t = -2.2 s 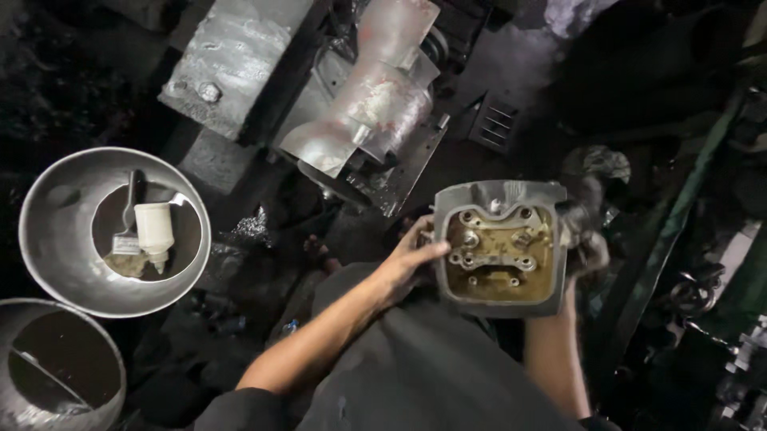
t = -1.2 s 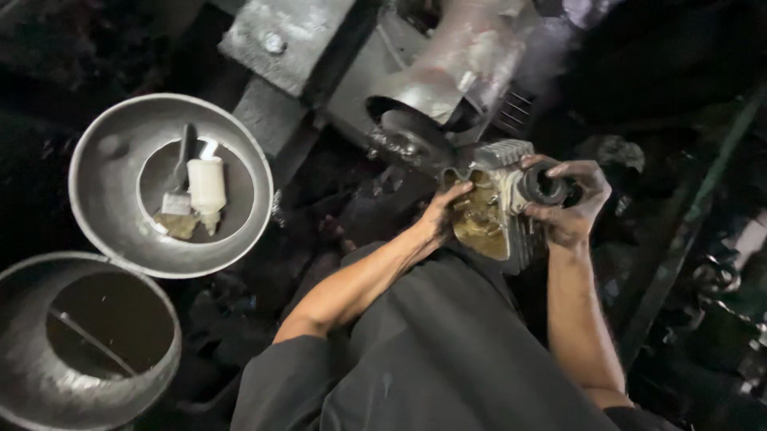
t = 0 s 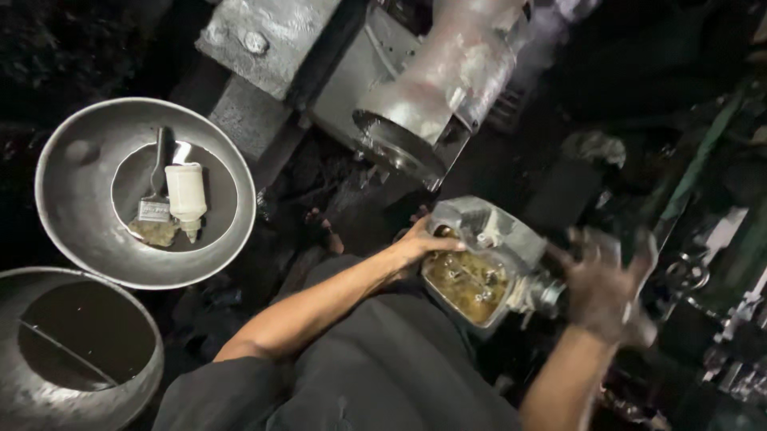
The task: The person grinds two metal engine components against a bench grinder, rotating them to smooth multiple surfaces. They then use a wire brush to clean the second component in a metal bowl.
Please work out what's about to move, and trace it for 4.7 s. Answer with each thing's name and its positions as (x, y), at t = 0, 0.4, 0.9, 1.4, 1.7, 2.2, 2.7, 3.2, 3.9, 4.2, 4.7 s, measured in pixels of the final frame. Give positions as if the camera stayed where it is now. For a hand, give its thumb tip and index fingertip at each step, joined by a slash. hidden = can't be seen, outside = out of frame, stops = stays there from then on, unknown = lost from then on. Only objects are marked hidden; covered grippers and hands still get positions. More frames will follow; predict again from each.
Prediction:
gray metal engine cylinder head with golden interior: (484, 263) (497, 254) (467, 221) (410, 201) (430, 193) (471, 172) (414, 197) (449, 188) (578, 183) (561, 182) (481, 199)
left hand: (460, 244)/(459, 220) (488, 224)/(491, 214) (434, 190)/(446, 197) (383, 219)/(364, 195) (404, 198)/(382, 177) (440, 161)/(427, 148) (387, 223)/(353, 198) (426, 202)/(390, 172) (537, 215)/(516, 150) (510, 212)/(495, 166) (435, 220)/(434, 199)
right hand: (647, 338)/(643, 233) (518, 211)/(486, 192) (488, 170)/(462, 174) (447, 162)/(434, 172) (468, 160)/(451, 169) (512, 154)/(494, 159) (455, 158)/(439, 169) (492, 152)/(473, 162) (609, 200)/(598, 196) (613, 209)/(621, 192) (506, 161)/(475, 142)

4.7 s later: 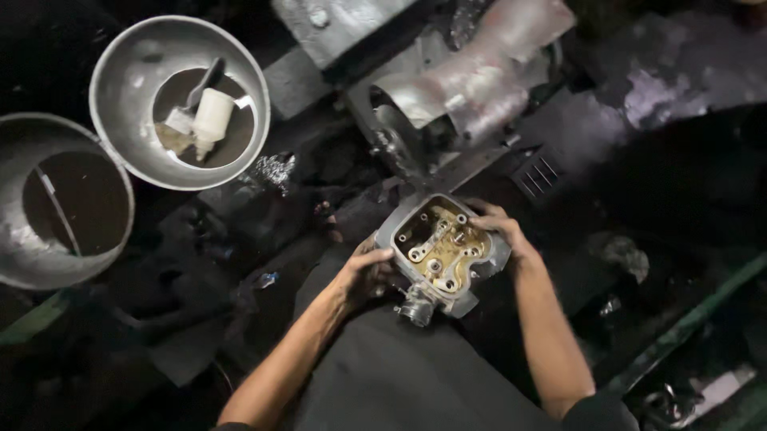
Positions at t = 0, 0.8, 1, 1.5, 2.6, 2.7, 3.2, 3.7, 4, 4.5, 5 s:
gray metal engine cylinder head with golden interior: (442, 253) (424, 238) (456, 243) (548, 305) (197, 279) (189, 272) hidden hidden hidden hidden hidden
left hand: (387, 254)/(399, 237) (392, 220)/(396, 209) (433, 223)/(429, 208) (495, 288)/(504, 239) (186, 288)/(184, 293) (178, 267)/(174, 275) (203, 216)/(200, 225) (183, 207)/(181, 214) (195, 223)/(192, 230) (343, 353)/(346, 356) (524, 407)/(529, 398)
right hand: (478, 226)/(460, 201) (463, 228)/(445, 211) (496, 246)/(486, 227) (595, 338)/(657, 307) (282, 245)/(290, 220) (307, 250)/(318, 231) (284, 212)/(295, 200) (277, 186)/(288, 174) (354, 226)/(369, 215) (470, 400)/(472, 393) outside

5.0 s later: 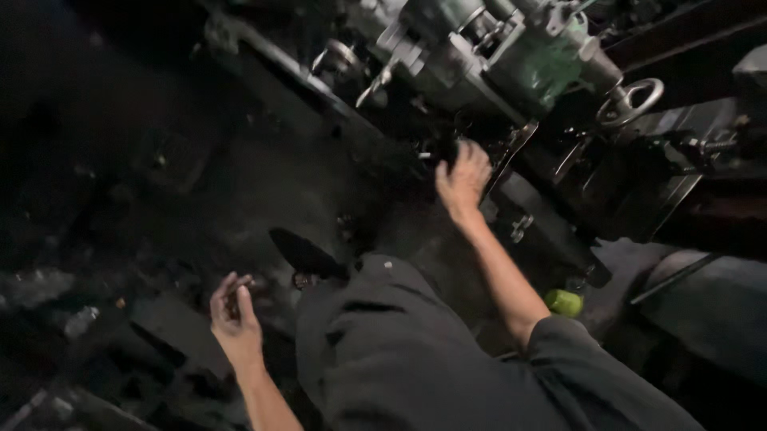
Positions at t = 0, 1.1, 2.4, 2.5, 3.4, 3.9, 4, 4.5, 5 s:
black finned engine cylinder block: (457, 139) (413, 249) outside outside outside outside outside outside outside
left hand: (243, 292)/(235, 281) (147, 315)/(144, 306) outside outside outside outside outside outside outside
right hand: (444, 168)/(461, 146) (431, 238)/(416, 236) outside outside outside outside outside outside outside

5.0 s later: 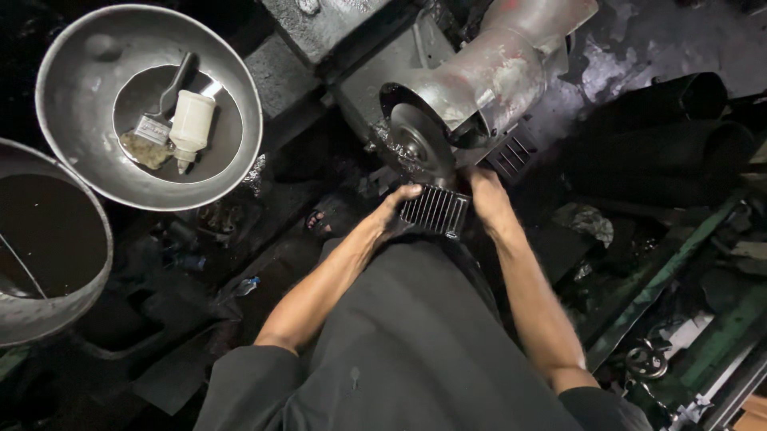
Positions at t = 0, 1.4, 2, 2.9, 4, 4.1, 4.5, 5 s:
black finned engine cylinder block: (435, 207) (426, 202) (452, 253) (439, 221) (426, 221) (418, 219) (409, 220) (408, 211)
left hand: (415, 189)/(430, 191) (409, 182)/(435, 188) (436, 223)/(433, 202) (419, 205)/(414, 182) (399, 200)/(420, 194) (391, 197)/(416, 195) (382, 196)/(412, 198) (379, 186)/(416, 191)
right hand: (469, 171)/(451, 171) (471, 185)/(467, 178) (472, 221)/(446, 214) (463, 190)/(440, 178) (464, 196)/(451, 188) (460, 191)/(447, 186) (453, 196)/(438, 191) (450, 194)/(433, 181)

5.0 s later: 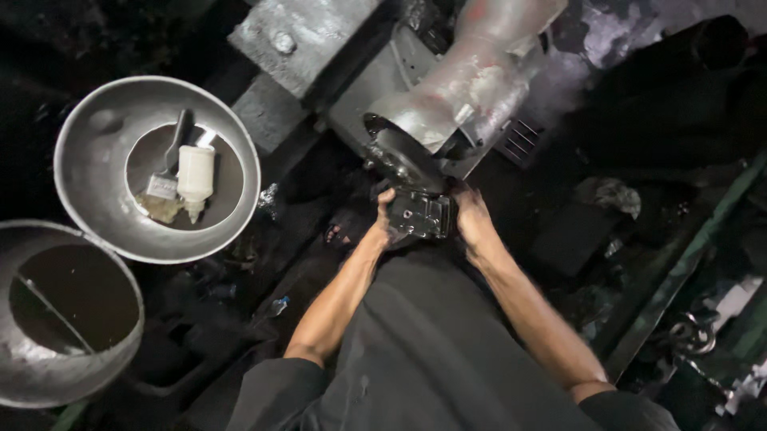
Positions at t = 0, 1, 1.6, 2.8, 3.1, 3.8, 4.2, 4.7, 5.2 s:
black finned engine cylinder block: (419, 213) (447, 238) (445, 221) (427, 212) (421, 206) (415, 205) (415, 238) (462, 241) (454, 217)
left hand: (389, 191)/(426, 190) (445, 244)/(416, 214) (421, 213)/(406, 183) (398, 198)/(421, 192) (391, 193)/(420, 190) (380, 186)/(415, 181) (374, 219)/(415, 211) (452, 233)/(434, 211) (418, 209)/(430, 189)
right hand: (459, 192)/(441, 181) (472, 207)/(443, 212) (463, 180)/(439, 182) (465, 183)/(453, 174) (462, 178)/(457, 171) (411, 208)/(441, 166) (456, 214)/(444, 204) (503, 220)/(465, 211) (467, 199)/(453, 169)

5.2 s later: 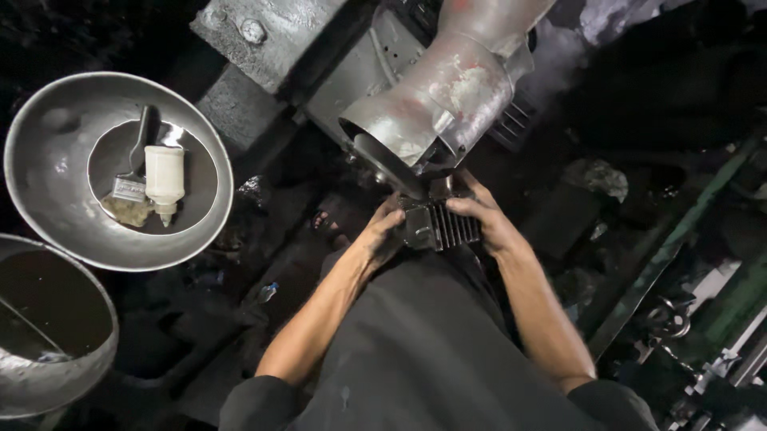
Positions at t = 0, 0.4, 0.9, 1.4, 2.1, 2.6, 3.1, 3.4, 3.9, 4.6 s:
black finned engine cylinder block: (440, 221) (427, 217) (414, 209) (411, 210) (394, 202) (411, 242) (442, 232) (438, 210) (436, 203) (434, 232)
left hand: (403, 212)/(417, 188) (394, 207)/(414, 192) (380, 194)/(414, 187) (373, 190)/(418, 184) (353, 185)/(401, 183) (374, 228)/(389, 212) (403, 215)/(430, 214) (395, 203)/(428, 196) (399, 194)/(429, 191) (397, 217)/(389, 197)
right hand: (453, 205)/(441, 170) (440, 203)/(443, 174) (418, 201)/(428, 167) (410, 212)/(431, 174) (389, 205)/(407, 168) (421, 247)/(429, 199) (479, 206)/(456, 192) (470, 182)/(444, 171) (462, 178)/(442, 168) (477, 197)/(433, 193)

